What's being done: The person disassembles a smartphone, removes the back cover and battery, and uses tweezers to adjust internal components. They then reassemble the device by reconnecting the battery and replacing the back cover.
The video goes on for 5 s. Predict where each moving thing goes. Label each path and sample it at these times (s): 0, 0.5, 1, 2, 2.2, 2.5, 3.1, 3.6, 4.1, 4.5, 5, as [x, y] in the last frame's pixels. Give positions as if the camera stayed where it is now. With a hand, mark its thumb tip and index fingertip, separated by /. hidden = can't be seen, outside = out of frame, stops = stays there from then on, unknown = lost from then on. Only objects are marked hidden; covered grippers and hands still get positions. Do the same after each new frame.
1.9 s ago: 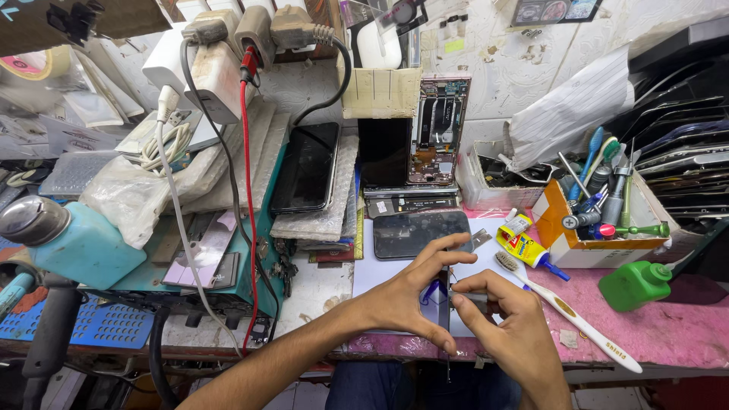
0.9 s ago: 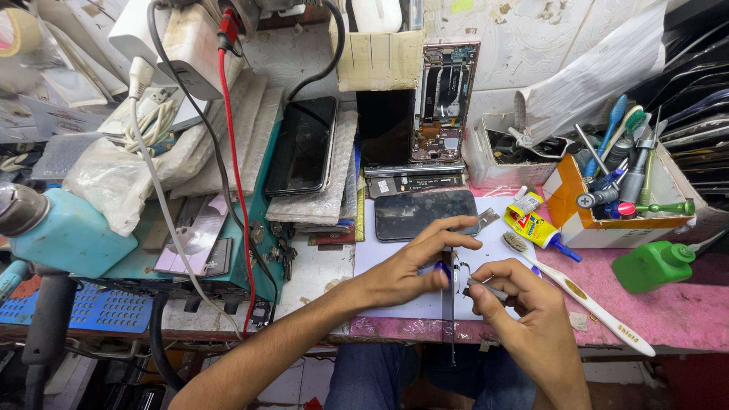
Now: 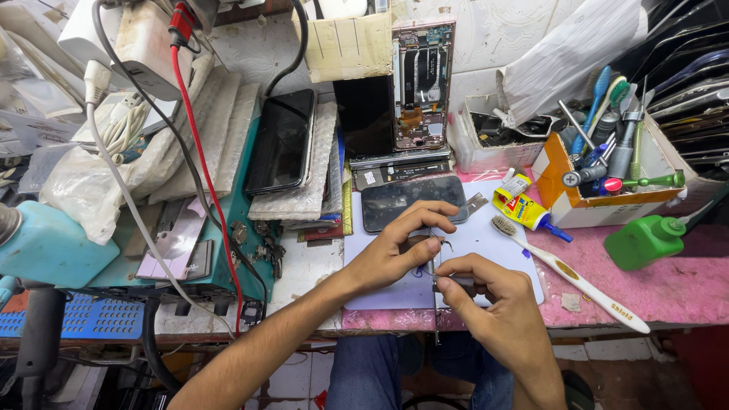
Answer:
small metal scraper blade: [459, 281] [457, 291] [458, 282] [461, 298] [460, 296] [460, 304] [457, 321] [459, 302] [450, 317] [458, 305] [462, 303]
right hand: [442, 285]/[439, 274] [444, 296]/[441, 288] [443, 287]/[441, 276] [442, 297]/[448, 294] [443, 297]/[445, 292] [441, 306]/[443, 304] [438, 323]/[444, 318] [444, 304]/[447, 299] [432, 326]/[435, 318] [443, 309]/[445, 300] [447, 306]/[447, 296]

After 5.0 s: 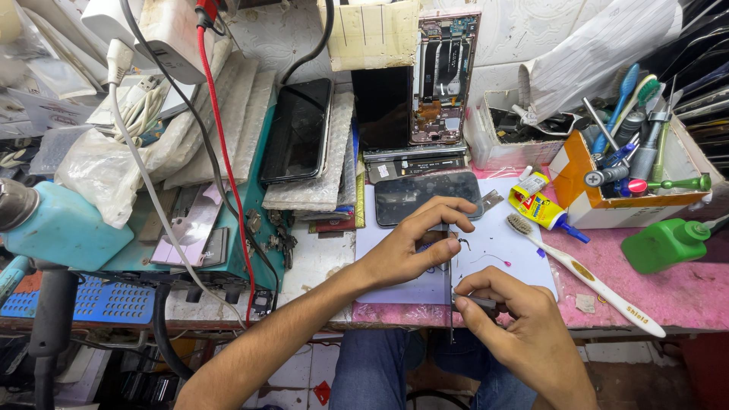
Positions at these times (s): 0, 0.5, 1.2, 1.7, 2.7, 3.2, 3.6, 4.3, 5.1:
small metal scraper blade: [477, 302] [476, 302] [472, 304] [472, 309] [477, 300] [476, 305] [475, 303] [476, 304] [501, 322]
right hand: [462, 305]/[461, 295] [459, 304]/[461, 296] [457, 308]/[457, 297] [452, 315]/[457, 309] [461, 306]/[461, 297] [458, 307]/[458, 303] [459, 308]/[459, 301] [459, 307]/[460, 301] [459, 324]/[467, 323]

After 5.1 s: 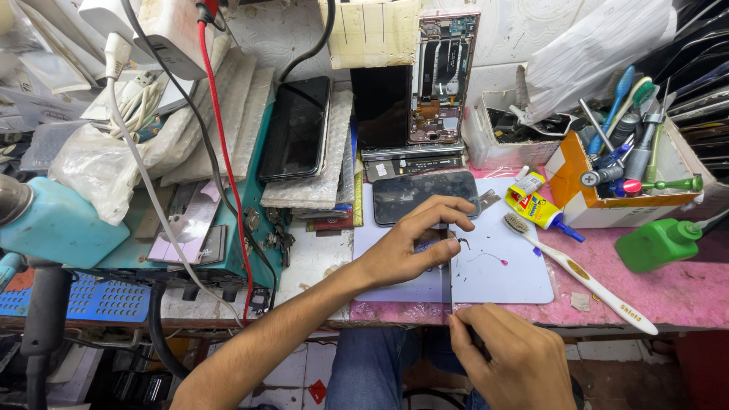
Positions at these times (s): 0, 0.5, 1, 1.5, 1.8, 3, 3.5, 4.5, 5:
detached black phone display panel: [448, 282] [447, 284] [425, 263] [406, 251] [406, 252] [408, 264] [408, 264] [410, 265] [401, 246]
small metal scraper blade: [498, 320] [516, 332] [498, 304] [429, 282] [416, 290] [428, 288] [428, 295] [431, 290] [431, 275]
left hand: [458, 247]/[468, 230] [458, 246]/[468, 231] [430, 223]/[448, 207] [410, 215]/[437, 197] [412, 217]/[439, 199] [423, 221]/[447, 206] [425, 222]/[448, 207] [425, 223]/[450, 208] [402, 189]/[428, 185]
right hand: [457, 322]/[464, 320] [507, 353]/[507, 317] [484, 307]/[478, 294] [428, 293]/[430, 274] [402, 298]/[402, 280] [409, 289]/[409, 279] [407, 291]/[409, 282] [413, 288]/[415, 276] [431, 275]/[430, 260]

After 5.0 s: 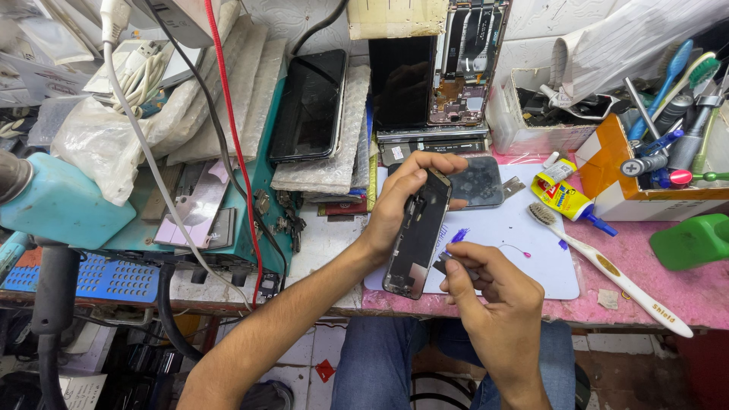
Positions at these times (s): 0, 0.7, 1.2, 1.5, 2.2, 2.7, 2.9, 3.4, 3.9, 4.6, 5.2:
detached black phone display panel: [418, 233] [413, 238] [413, 238] [413, 240] [412, 240] [414, 243] [413, 245] [412, 240] [421, 238] [559, 230] [536, 281]
small metal scraper blade: [449, 265] [458, 253] [476, 244] [499, 246] [471, 250] [459, 253] [458, 253] [476, 251] [516, 238] stops
left hand: [421, 173]/[449, 170] [420, 169]/[449, 171] [421, 171]/[449, 173] [422, 172]/[449, 173] [420, 172]/[448, 175] [422, 176]/[453, 176] [426, 176]/[456, 178] [420, 172]/[448, 170] [423, 165]/[455, 168] [443, 194]/[459, 162] [458, 222]/[445, 160]
right hand: [450, 266]/[449, 250] [461, 258]/[458, 237] [477, 251]/[478, 242] [499, 247]/[495, 237] [463, 258]/[470, 233] [449, 259]/[451, 242] [449, 259]/[453, 242] [470, 259]/[472, 238] [504, 236]/[512, 218] [560, 250]/[580, 236] [533, 319]/[527, 284]

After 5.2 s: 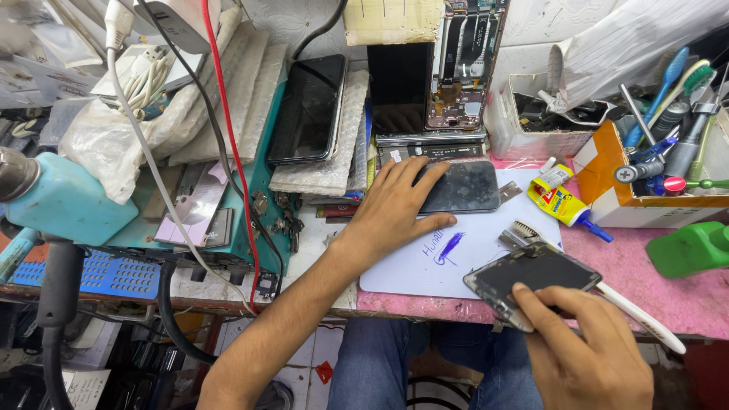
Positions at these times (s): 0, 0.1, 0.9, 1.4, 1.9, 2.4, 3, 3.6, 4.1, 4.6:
detached black phone display panel: [532, 282] [523, 298] [566, 276] [554, 226] [583, 253] [576, 243] stops
black smartphone with smudged screen: [447, 188] [446, 189] [458, 206] [457, 220] [451, 232] [431, 241] [429, 239] [430, 241] stops
left hand: [457, 224]/[444, 162] [456, 223]/[444, 164] [465, 239]/[455, 181] [465, 254]/[454, 189] [456, 273]/[454, 202] [414, 278]/[401, 208] [410, 282]/[396, 202] [410, 281]/[386, 197] [405, 277]/[392, 201] [403, 282]/[390, 226]
right hand: [529, 321]/[522, 285] [522, 335]/[512, 300] [578, 317]/[583, 286] [552, 249]/[549, 228] [520, 239]/[530, 215] [444, 285]/[470, 225] [441, 281]/[459, 229] [443, 275]/[491, 207] [460, 277]/[468, 203] [462, 275]/[493, 213]

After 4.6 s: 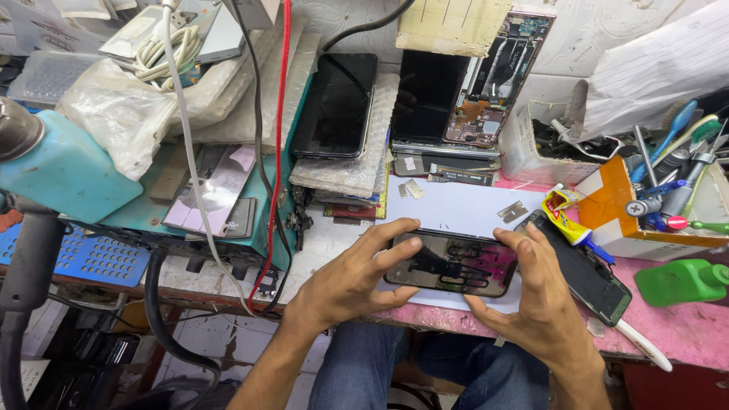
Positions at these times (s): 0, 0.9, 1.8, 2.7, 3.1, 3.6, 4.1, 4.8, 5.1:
left hand: [413, 297]/[417, 241] [418, 310]/[427, 242] [420, 304]/[423, 231] [416, 298]/[417, 220] [417, 298]/[416, 219] [421, 306]/[419, 222] [421, 306]/[415, 224] [420, 296]/[417, 232] [423, 297]/[418, 237]
right hand: [469, 295]/[527, 241] [460, 311]/[515, 258] [464, 305]/[537, 246] [469, 303]/[494, 249] [474, 317]/[491, 294] [464, 306]/[489, 239] [462, 298]/[485, 243] [465, 293]/[485, 246] [465, 292]/[486, 247]

